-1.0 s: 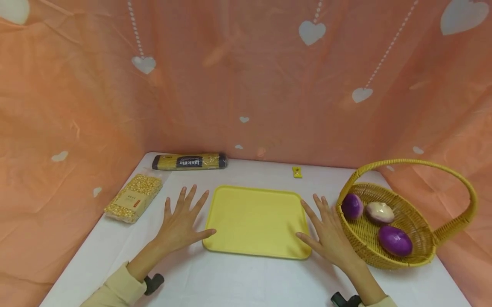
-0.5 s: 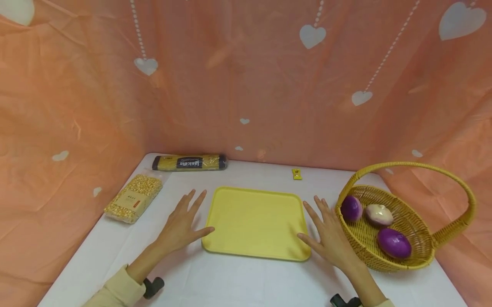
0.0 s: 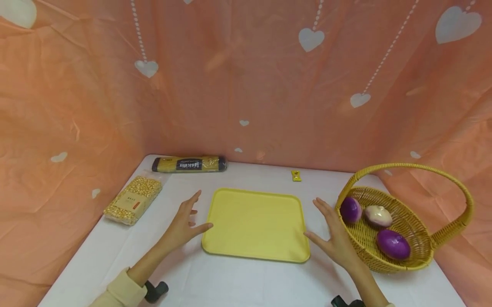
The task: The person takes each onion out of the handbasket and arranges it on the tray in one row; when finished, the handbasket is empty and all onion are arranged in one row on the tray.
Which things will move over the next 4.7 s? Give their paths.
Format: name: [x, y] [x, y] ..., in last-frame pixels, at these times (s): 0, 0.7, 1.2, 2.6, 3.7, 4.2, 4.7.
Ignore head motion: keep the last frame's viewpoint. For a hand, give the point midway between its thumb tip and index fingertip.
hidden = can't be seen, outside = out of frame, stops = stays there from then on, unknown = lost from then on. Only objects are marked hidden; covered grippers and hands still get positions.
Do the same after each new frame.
left hand: [204, 208] [202, 211] [202, 214] [203, 225] stops
right hand: [308, 219] [328, 216] [339, 214] [360, 209] [360, 205] [356, 203] [351, 205]

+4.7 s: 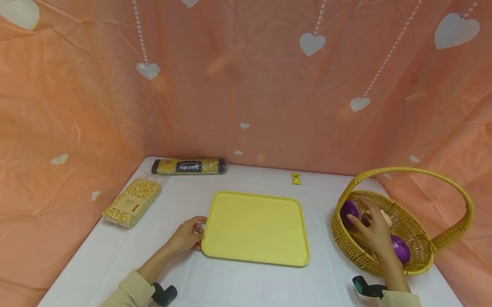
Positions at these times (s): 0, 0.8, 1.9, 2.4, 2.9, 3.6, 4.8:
purple onion: [350, 213] [350, 213] [350, 213] [351, 212] [357, 212] [364, 210] [359, 208]

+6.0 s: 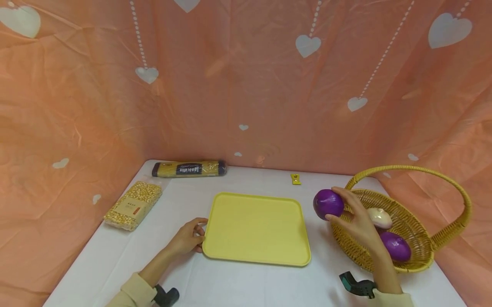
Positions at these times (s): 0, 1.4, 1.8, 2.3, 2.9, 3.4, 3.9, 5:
purple onion: [328, 205] [294, 202] [286, 201] [276, 200] [268, 201] [261, 202] [254, 203] [240, 204]
right hand: [327, 203] [293, 201] [285, 200] [275, 199] [266, 198] [260, 200] [252, 200] [238, 202]

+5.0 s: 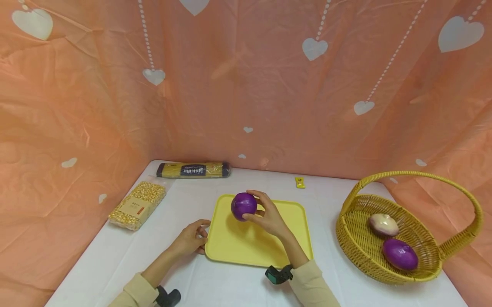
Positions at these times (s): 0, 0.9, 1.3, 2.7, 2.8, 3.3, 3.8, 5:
purple onion: [244, 206] [238, 208] [234, 210] [226, 215] [226, 215] [227, 216] stops
right hand: [242, 204] [235, 205] [233, 206] [224, 211] [224, 212] [226, 211] [226, 211] [235, 205]

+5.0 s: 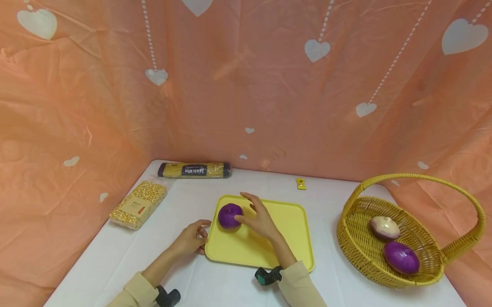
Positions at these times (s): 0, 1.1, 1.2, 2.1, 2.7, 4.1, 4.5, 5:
right hand: [236, 205] [261, 202] [263, 202] [295, 203] [313, 203] [353, 207] [361, 208] [369, 205]

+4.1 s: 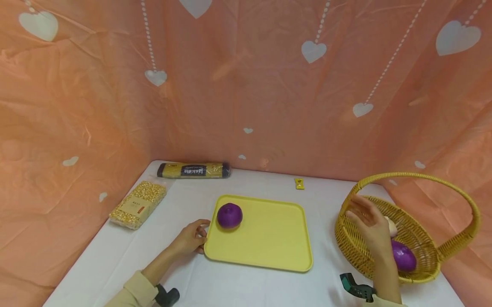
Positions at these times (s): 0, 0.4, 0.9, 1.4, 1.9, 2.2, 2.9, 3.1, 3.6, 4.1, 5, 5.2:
right hand: [350, 206] [358, 206] [366, 204] [371, 203] [375, 200] [377, 199] [382, 198] [384, 198] [385, 196] [383, 198] [382, 203] [383, 205]

